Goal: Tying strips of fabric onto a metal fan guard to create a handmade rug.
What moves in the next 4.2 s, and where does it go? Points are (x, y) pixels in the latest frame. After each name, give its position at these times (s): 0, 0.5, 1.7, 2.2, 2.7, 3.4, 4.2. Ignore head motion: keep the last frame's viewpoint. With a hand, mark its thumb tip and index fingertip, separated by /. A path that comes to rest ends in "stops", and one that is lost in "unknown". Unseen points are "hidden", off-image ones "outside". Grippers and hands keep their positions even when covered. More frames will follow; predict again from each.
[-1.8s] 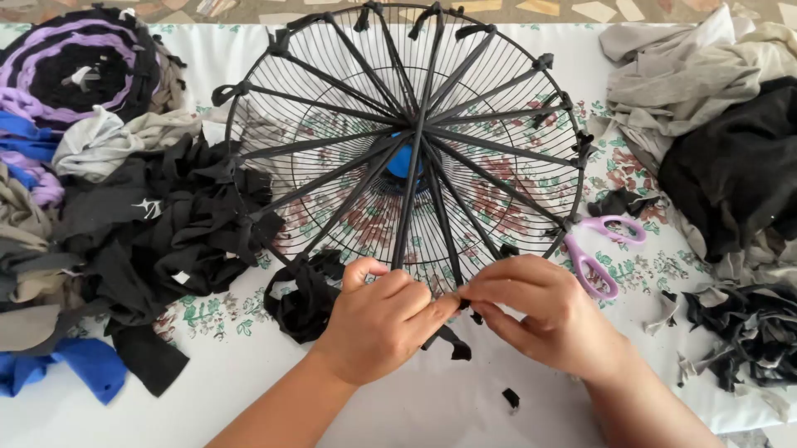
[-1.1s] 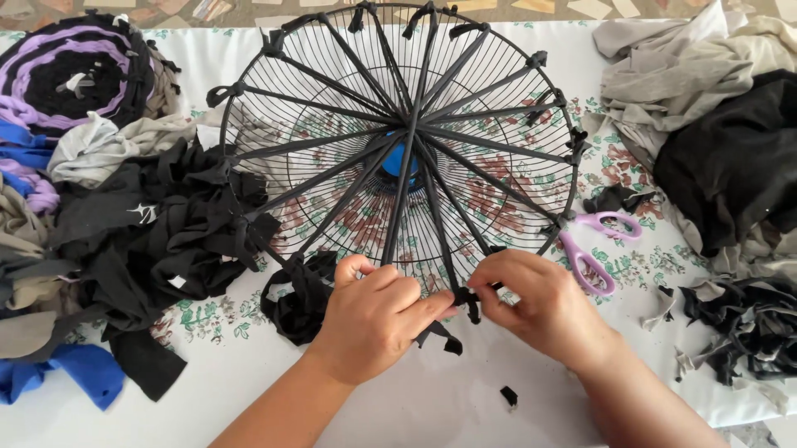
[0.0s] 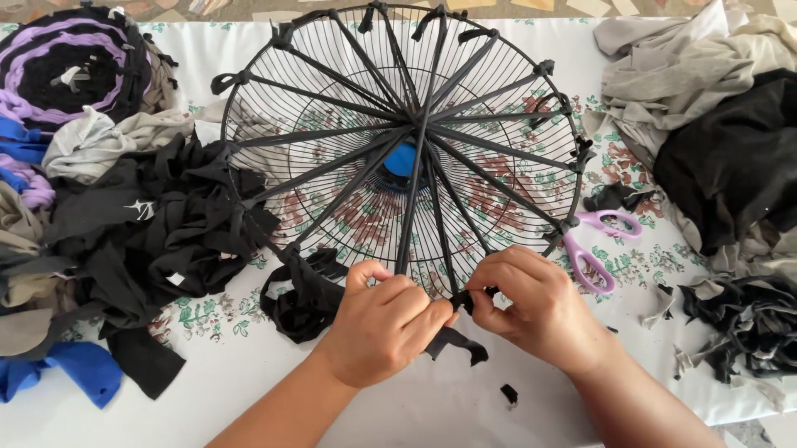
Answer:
round black wire fan guard: (402, 153) (407, 151) (405, 153) (413, 158) (413, 158) (421, 149) (420, 146)
black fabric strip: (403, 245) (409, 244) (422, 251) (430, 256) (451, 258) (457, 260) (454, 244)
left hand: (445, 310)/(433, 313) (453, 326)/(445, 320) (447, 322)/(461, 299) (460, 341)/(475, 335) (474, 352)/(491, 357) (439, 304)/(436, 284) (436, 304)/(467, 255)
right hand: (479, 296)/(479, 286) (481, 291)/(482, 281) (464, 352)/(464, 348) (478, 324)/(439, 324) (468, 295)/(444, 318) (466, 311)/(450, 335) (460, 304)/(454, 323)

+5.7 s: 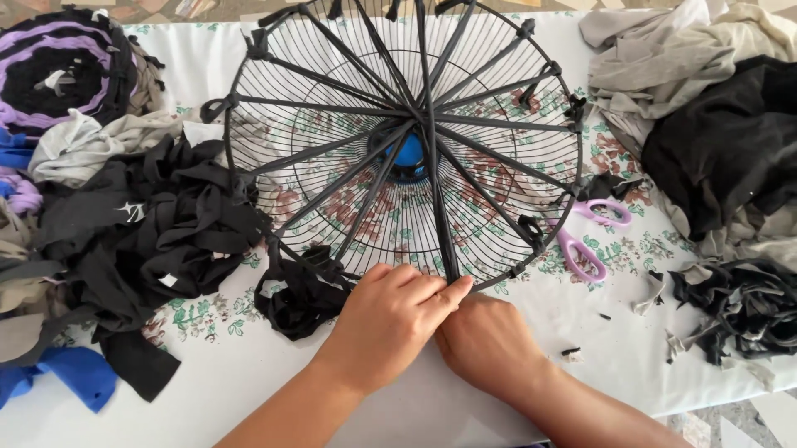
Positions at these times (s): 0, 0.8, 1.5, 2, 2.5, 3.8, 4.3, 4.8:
round black wire fan guard: (405, 144) (411, 143) (407, 133) stops
black fabric strip: (446, 249) (444, 248) (442, 235) (440, 236) (440, 231) (442, 235) (443, 234) (448, 235)
left hand: (434, 308)/(465, 277) (433, 298)/(460, 270) (430, 281)/(457, 252) (424, 288)/(454, 257) (427, 293)/(453, 239) (442, 285)/(456, 245) stops
right hand: (449, 329)/(461, 330) (470, 282)/(445, 289) (455, 278)/(449, 285) (448, 295)/(435, 302) (444, 292)/(441, 305) (462, 279)/(454, 289) (458, 295)/(459, 299) (463, 312)/(445, 303)

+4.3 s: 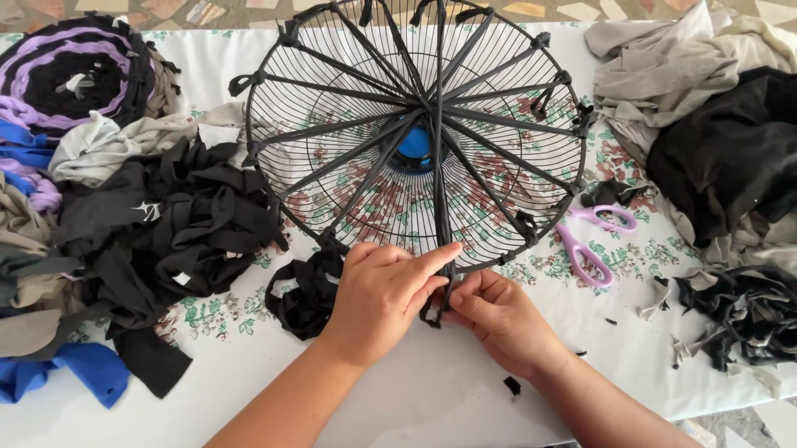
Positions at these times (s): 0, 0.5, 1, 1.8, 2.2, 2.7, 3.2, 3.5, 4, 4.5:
black fabric strip: (445, 234) (449, 235) (457, 240) (455, 240) (456, 241) (455, 239) (452, 244) (428, 248) (442, 253) (459, 245)
left hand: (444, 280)/(456, 244) (446, 281)/(460, 248) (446, 296)/(467, 261) (438, 299)/(452, 266) (428, 286)/(446, 262) (444, 289)/(451, 274) (449, 308)/(447, 302) (429, 293)/(443, 298) (450, 323)/(458, 343) (404, 278)/(423, 257)
right hand: (459, 294)/(459, 298) (464, 311)/(446, 302) (458, 288)/(445, 289) (466, 275)/(458, 298) (464, 278)/(456, 296) (454, 294)/(434, 287) (453, 308)/(458, 307) (433, 358)/(434, 332) (458, 289)/(431, 312) (471, 285)/(450, 301)

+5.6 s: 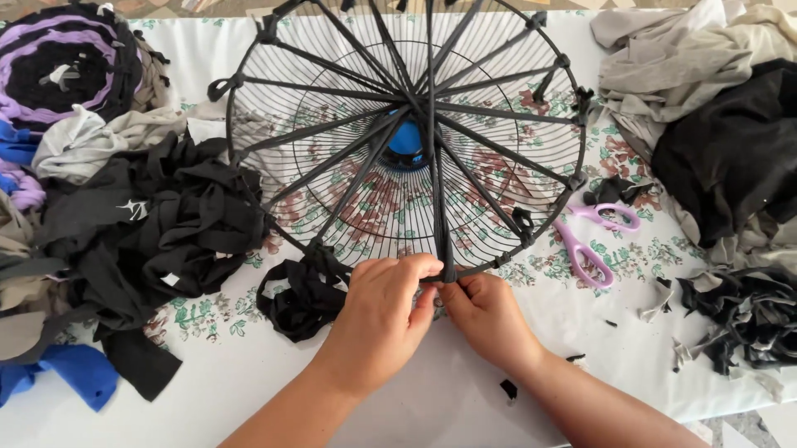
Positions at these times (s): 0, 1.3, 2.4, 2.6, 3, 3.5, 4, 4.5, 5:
black fabric strip: (443, 241) (435, 239) (433, 239) (430, 239) (431, 236) (438, 236) (425, 240) stops
left hand: (430, 296)/(436, 267) (428, 287)/(443, 259) (427, 285)/(435, 267) (427, 288)/(433, 269) (422, 285)/(440, 253) (429, 292)/(441, 255) (425, 298)/(424, 263) (409, 299)/(423, 267) (410, 296)/(423, 253)
right hand: (444, 287)/(449, 308) (440, 292)/(442, 308) (451, 284)/(437, 288) (446, 285)/(436, 285) (444, 287)/(436, 283) (443, 289)/(441, 283) (457, 316)/(459, 304) (465, 272)/(424, 243) (438, 285)/(437, 279)

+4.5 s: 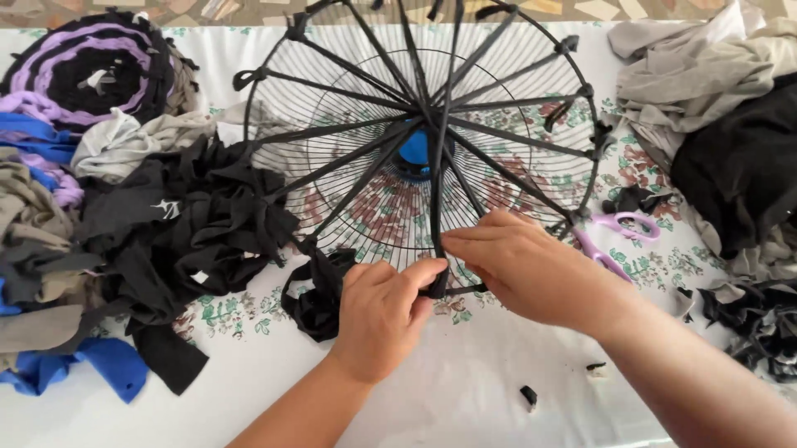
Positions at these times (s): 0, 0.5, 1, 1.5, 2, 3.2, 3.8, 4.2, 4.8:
round black wire fan guard: (421, 139) (420, 140) (426, 141) (427, 142) (432, 145) (442, 138) stops
black fabric strip: (437, 239) (442, 237) (441, 245) (435, 248) (439, 250) (424, 246) (428, 247) (429, 249) (456, 225)
left hand: (423, 296)/(439, 264) (424, 293)/(439, 250) (419, 295)/(424, 244) (415, 293)/(416, 237) (419, 299)/(425, 235) (424, 281)/(403, 265) (424, 293)/(414, 274) (424, 294)/(411, 267) (434, 304)/(438, 286)
right hand: (478, 270)/(440, 241) (452, 282)/(451, 276) (467, 272)/(446, 270) (451, 289)/(458, 276) (491, 248)/(479, 243) (452, 316)/(438, 294) (451, 292)/(444, 284) (465, 280)/(452, 275) (437, 272)/(430, 254)

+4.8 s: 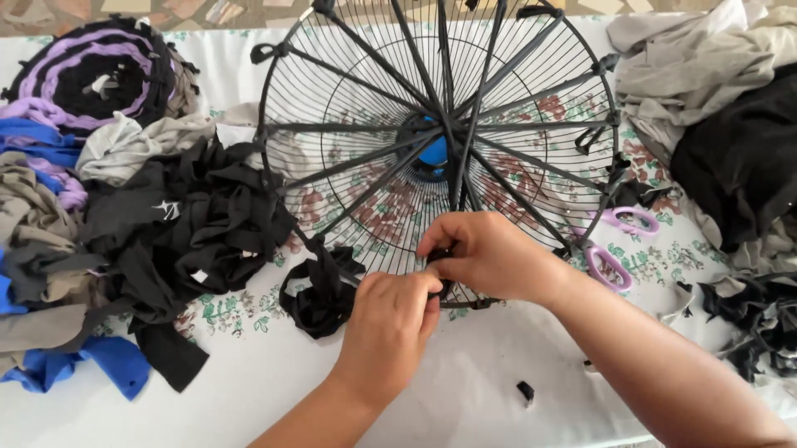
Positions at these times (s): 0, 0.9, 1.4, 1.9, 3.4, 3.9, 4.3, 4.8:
black fabric strip: (452, 224) (440, 242) (450, 236) (444, 248) (441, 245) stops
left hand: (432, 304)/(434, 286) (431, 296)/(427, 281) (436, 289)/(432, 262) (430, 294)/(401, 261) (436, 287)/(405, 271) (426, 291)/(407, 275) (425, 287)/(407, 269) (427, 284)/(405, 271)
right hand: (434, 272)/(427, 254) (453, 285)/(433, 263) (451, 290)/(445, 271) (449, 300)/(459, 286) (459, 285)/(459, 279) (458, 291)/(455, 280) (453, 292)/(452, 282) (456, 301)/(453, 276)

